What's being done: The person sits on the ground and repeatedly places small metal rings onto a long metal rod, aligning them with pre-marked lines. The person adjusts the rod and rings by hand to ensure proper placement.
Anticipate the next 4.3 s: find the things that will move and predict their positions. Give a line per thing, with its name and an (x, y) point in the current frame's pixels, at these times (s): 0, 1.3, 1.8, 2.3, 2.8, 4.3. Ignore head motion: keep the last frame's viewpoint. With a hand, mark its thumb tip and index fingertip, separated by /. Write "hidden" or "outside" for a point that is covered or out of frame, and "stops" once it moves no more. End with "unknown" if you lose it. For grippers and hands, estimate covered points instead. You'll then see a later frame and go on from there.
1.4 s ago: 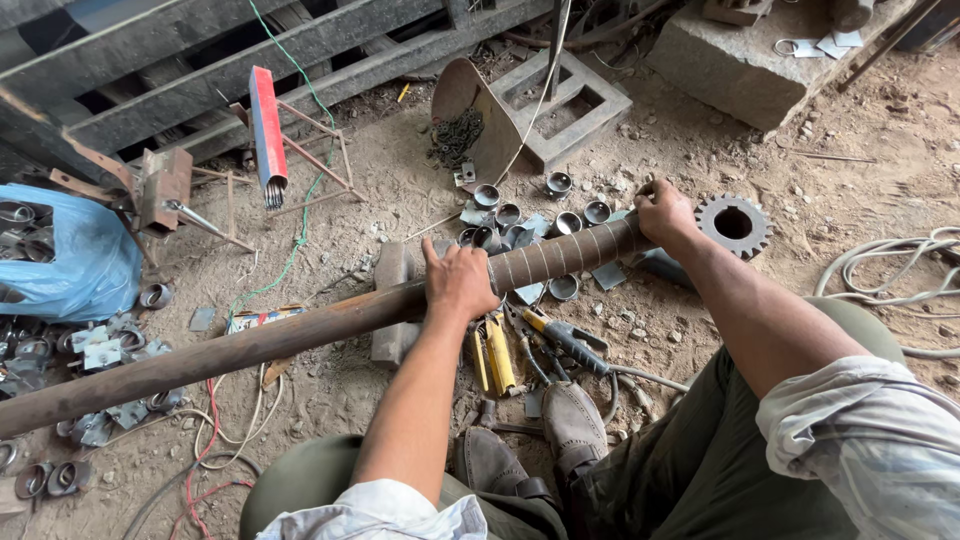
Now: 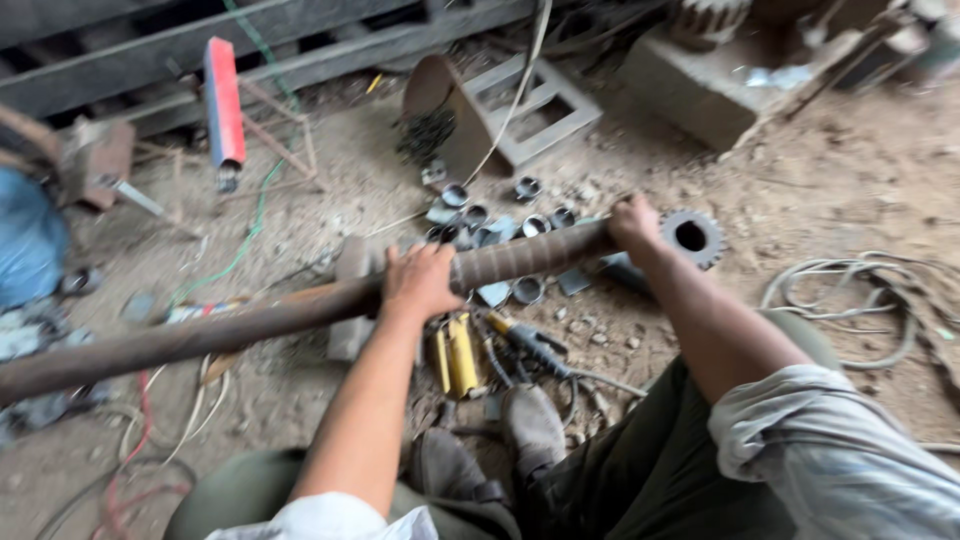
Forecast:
left hand: (464, 307)/(449, 259) (452, 299)/(448, 271) (451, 301)/(447, 273) (450, 300)/(448, 272) (451, 300)/(447, 273) (446, 303)/(443, 283)

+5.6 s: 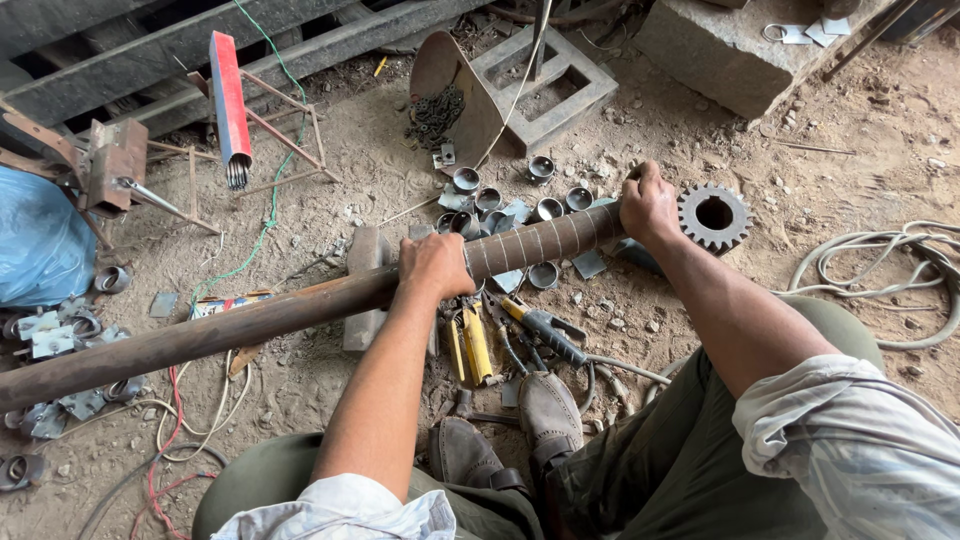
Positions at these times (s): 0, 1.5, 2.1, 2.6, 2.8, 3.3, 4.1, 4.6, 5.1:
left hand: (462, 287)/(455, 261) (468, 289)/(460, 261) (453, 268)/(454, 250) (462, 281)/(452, 245) (454, 279)/(452, 253) (453, 279)/(450, 256) (467, 283)/(451, 247) stops

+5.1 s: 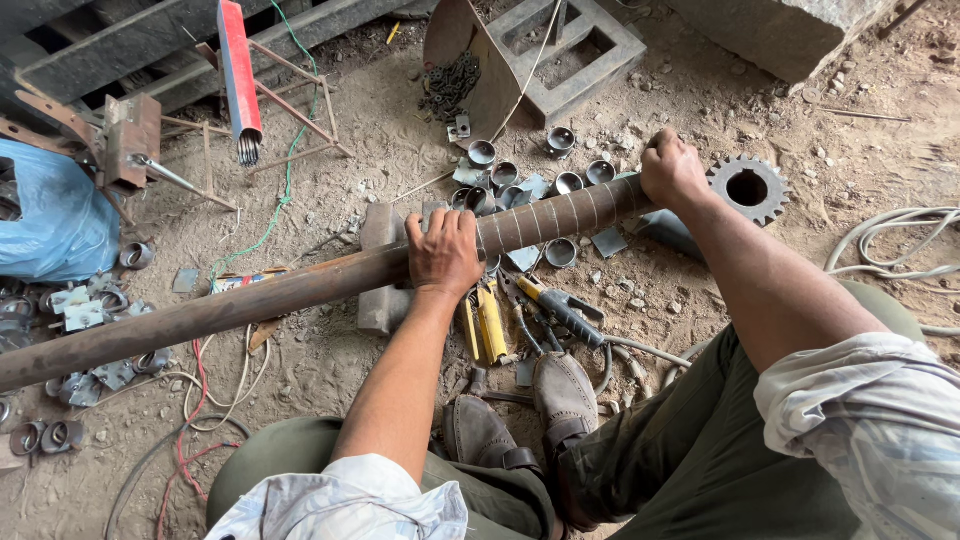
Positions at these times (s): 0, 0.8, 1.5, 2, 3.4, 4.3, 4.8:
long rusty metal rod with marked lines: (342, 276) (332, 284) (331, 286) (336, 284) (311, 286) stops
small piece of marking chalk: hidden hidden hidden (636, 141) (485, 208) stops
left hand: (483, 260)/(465, 222) (483, 270)/(465, 225) (488, 279)/(469, 223) (488, 272)/(469, 220) (480, 220)/(479, 210) stops
right hand: (656, 152)/(655, 152) (659, 147)/(663, 143) (657, 138)/(657, 133) (644, 137)/(646, 136) (490, 205)/(485, 207) stops

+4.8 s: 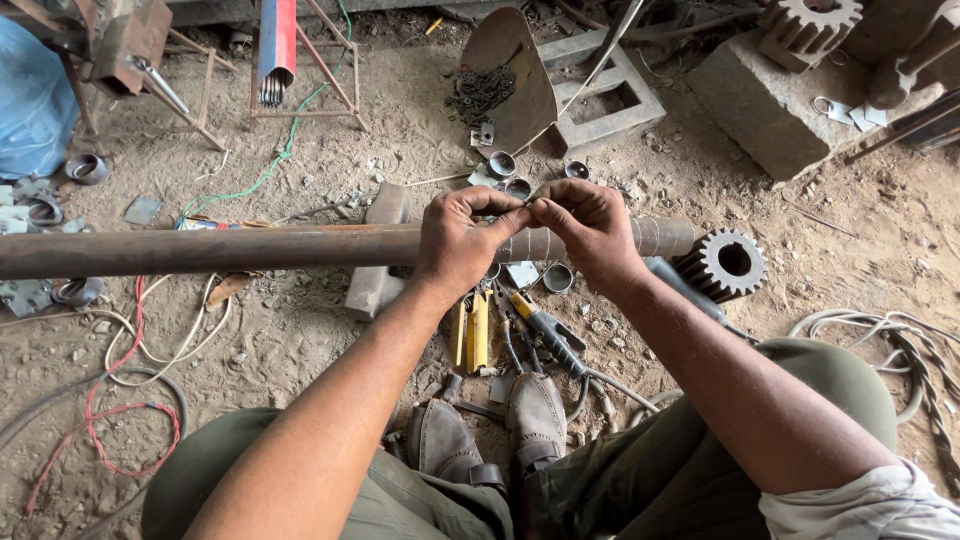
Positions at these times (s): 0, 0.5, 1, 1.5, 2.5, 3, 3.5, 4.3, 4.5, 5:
long rusty metal rod with marked lines: (342, 245) (317, 250) (308, 252) (304, 255) (304, 257) (301, 256) (299, 255) (298, 256) (296, 258) (289, 265)
small piece of marking chalk: (526, 206) (504, 224) (479, 221) (480, 225) hidden hidden hidden hidden hidden hidden
left hand: (529, 215)/(523, 212) (465, 276)/(457, 212) (407, 267)/(424, 224) (406, 268)/(430, 222) (411, 265)/(431, 223) (407, 269)/(430, 220) (403, 251)/(428, 211) (403, 249)/(431, 216) (404, 248)/(425, 225) (404, 264)/(413, 247)
right hand: (539, 208)/(533, 208) (513, 224)/(513, 220) (480, 222)/(483, 216) (482, 224)/(486, 218) (481, 216)/(488, 212) (479, 219)/(487, 219) (476, 230)/(486, 228) (475, 243)/(483, 238) (473, 247)/(480, 241) (471, 252)/(481, 249)

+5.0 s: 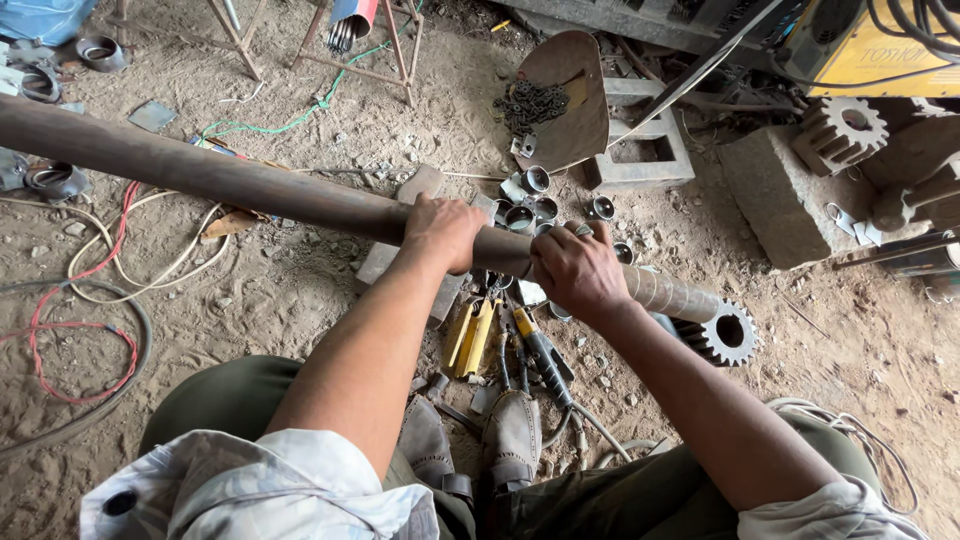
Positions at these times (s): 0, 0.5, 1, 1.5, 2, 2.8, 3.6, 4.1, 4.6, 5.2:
long rusty metal rod with marked lines: (363, 214) (359, 220) (363, 223) (360, 231) (360, 223) (361, 227) (329, 215) (342, 208) (455, 243) (471, 239)
left hand: (453, 247)/(464, 234) (447, 262)/(475, 230) (456, 269)/(457, 247) (454, 291)/(473, 248) (447, 251)/(461, 245) (453, 260)/(472, 247) (472, 271)/(481, 256) (494, 278)/(502, 256) (469, 248)/(484, 240) (471, 262)/(475, 245)
right hand: (533, 253)/(542, 254) (533, 256)/(539, 255) (532, 260)/(537, 256) (532, 261)/(535, 257) (524, 270)/(530, 268) (534, 246)/(540, 242) (543, 262)/(547, 252) (564, 268)/(566, 252) (546, 249)/(547, 246) (529, 268)/(530, 255)

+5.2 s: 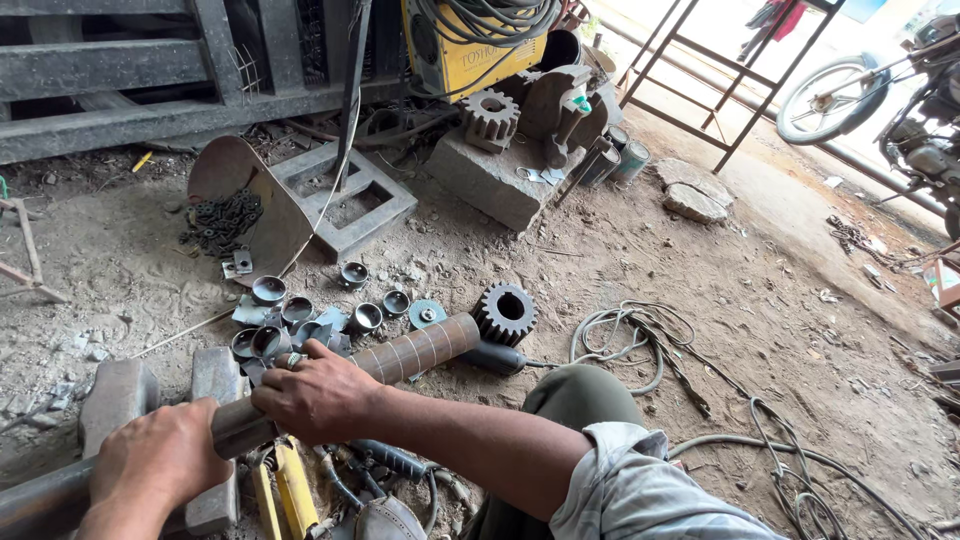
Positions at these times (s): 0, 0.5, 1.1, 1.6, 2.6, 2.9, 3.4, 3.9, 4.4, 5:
long rusty metal rod with marked lines: (187, 442) (242, 432) (244, 431) (232, 421) outside outside outside outside outside outside
left hand: (211, 461)/(206, 435) (209, 470)/(211, 440) (211, 438)/(207, 404) (210, 431)/(213, 403) (170, 471)/(185, 414) (184, 489)/(175, 461) (177, 519)/(162, 480) (181, 515)/(167, 478) (176, 515)/(162, 480) (170, 517)/(164, 482)
right hand: (276, 421)/(271, 406) (266, 411)/(272, 400) (262, 389)/(272, 394) (259, 410)/(264, 402) (225, 404)/(228, 399) (232, 420)/(240, 415) (221, 428)/(234, 420) (231, 412)/(249, 405) (226, 453)/(237, 443) (252, 446)/(262, 447)

